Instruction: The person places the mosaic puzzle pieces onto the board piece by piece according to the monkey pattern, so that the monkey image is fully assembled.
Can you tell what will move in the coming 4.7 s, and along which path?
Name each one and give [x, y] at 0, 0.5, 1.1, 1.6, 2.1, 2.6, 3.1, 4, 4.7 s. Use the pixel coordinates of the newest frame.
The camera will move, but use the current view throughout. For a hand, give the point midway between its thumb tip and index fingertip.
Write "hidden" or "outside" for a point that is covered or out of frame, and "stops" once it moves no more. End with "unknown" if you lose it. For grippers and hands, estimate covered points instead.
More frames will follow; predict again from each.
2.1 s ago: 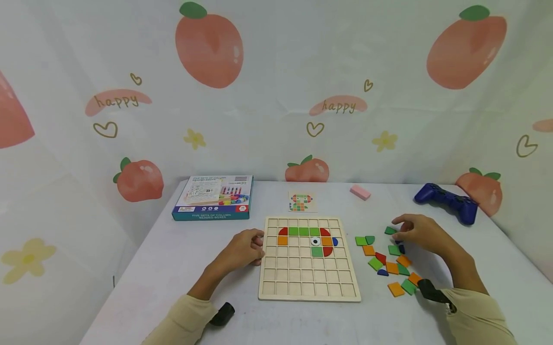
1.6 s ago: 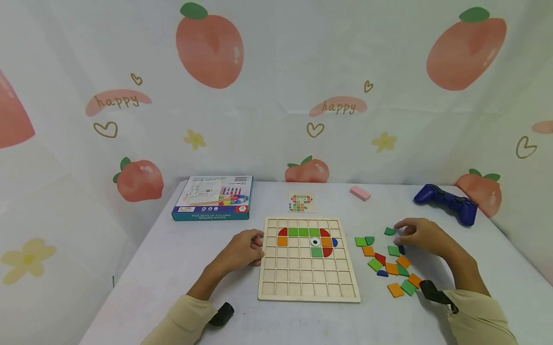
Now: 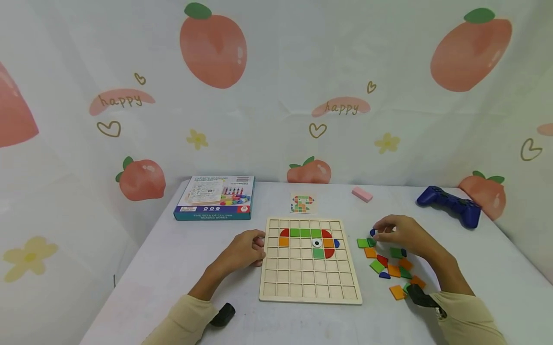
blue semicircle puzzle piece: [372, 232] [353, 235] [324, 237] [303, 235] [288, 238] [276, 240] stops
right hand: [373, 237] [352, 239] [322, 239] [301, 239] [286, 243] [274, 244] [271, 245] [273, 244] [306, 233]

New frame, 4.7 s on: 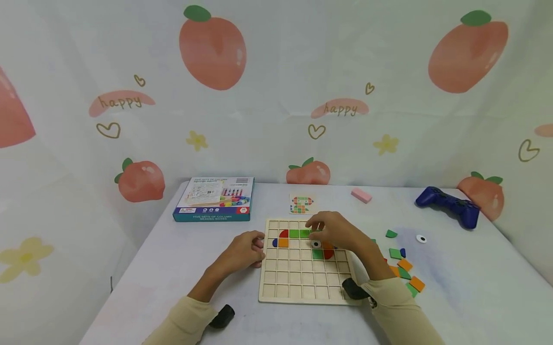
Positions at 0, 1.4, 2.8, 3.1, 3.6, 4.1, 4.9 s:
white round eye puzzle piece: [422, 239] hidden [421, 238] [421, 237] [411, 229] [382, 224] [332, 230]
right hand: [305, 234] [384, 226] [421, 239] [420, 241] [410, 232] [380, 227] [328, 233]

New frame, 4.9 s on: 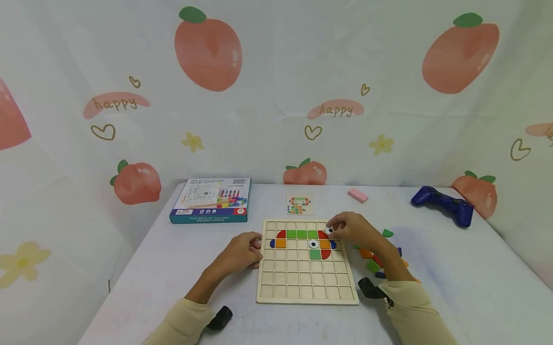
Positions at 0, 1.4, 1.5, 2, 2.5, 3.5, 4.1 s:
white round eye puzzle piece: [329, 230] [294, 244] stops
right hand: [325, 233] [290, 249] [290, 248] [289, 246] [297, 242] [355, 252] [373, 257]

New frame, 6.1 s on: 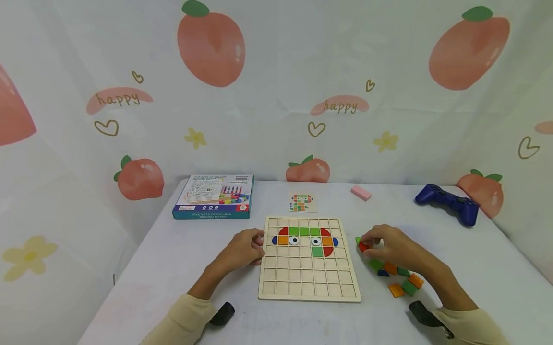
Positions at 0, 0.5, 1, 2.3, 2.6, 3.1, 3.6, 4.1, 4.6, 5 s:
red quarter-circle puzzle piece: [363, 247] [339, 245] [313, 249] [283, 250] stops
right hand: [359, 252] [335, 249] [309, 253] [280, 254] [279, 253] [287, 247] [310, 237] [336, 231] [351, 236] [354, 238]

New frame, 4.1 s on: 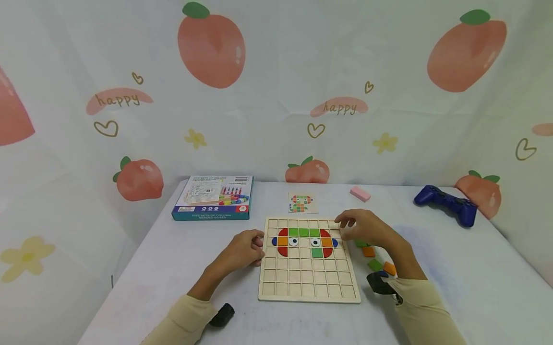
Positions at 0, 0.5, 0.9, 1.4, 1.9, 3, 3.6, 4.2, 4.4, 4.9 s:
light green square puzzle piece: [360, 243] [360, 243] [359, 241] [357, 237] [349, 233] [310, 240] [297, 250] stops
right hand: [336, 232] [351, 237] [353, 238] [355, 239] [347, 236] [308, 243] [294, 254] stops

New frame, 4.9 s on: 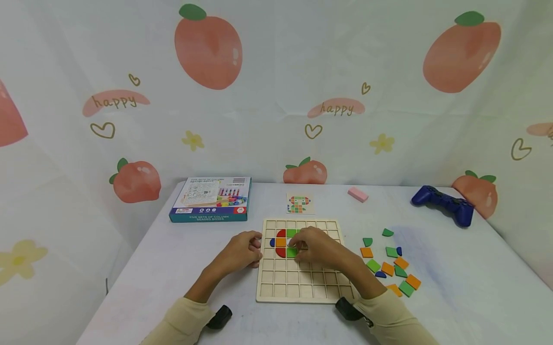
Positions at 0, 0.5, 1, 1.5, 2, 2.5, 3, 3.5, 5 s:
orange square puzzle piece: [366, 252] [366, 252] [366, 252] [366, 252] [366, 252] [370, 249] [363, 247] [341, 248] [292, 263]
right hand: [290, 256] [294, 252] [318, 244] [347, 249] [360, 252] [369, 253] [360, 253] [337, 252] [289, 266]

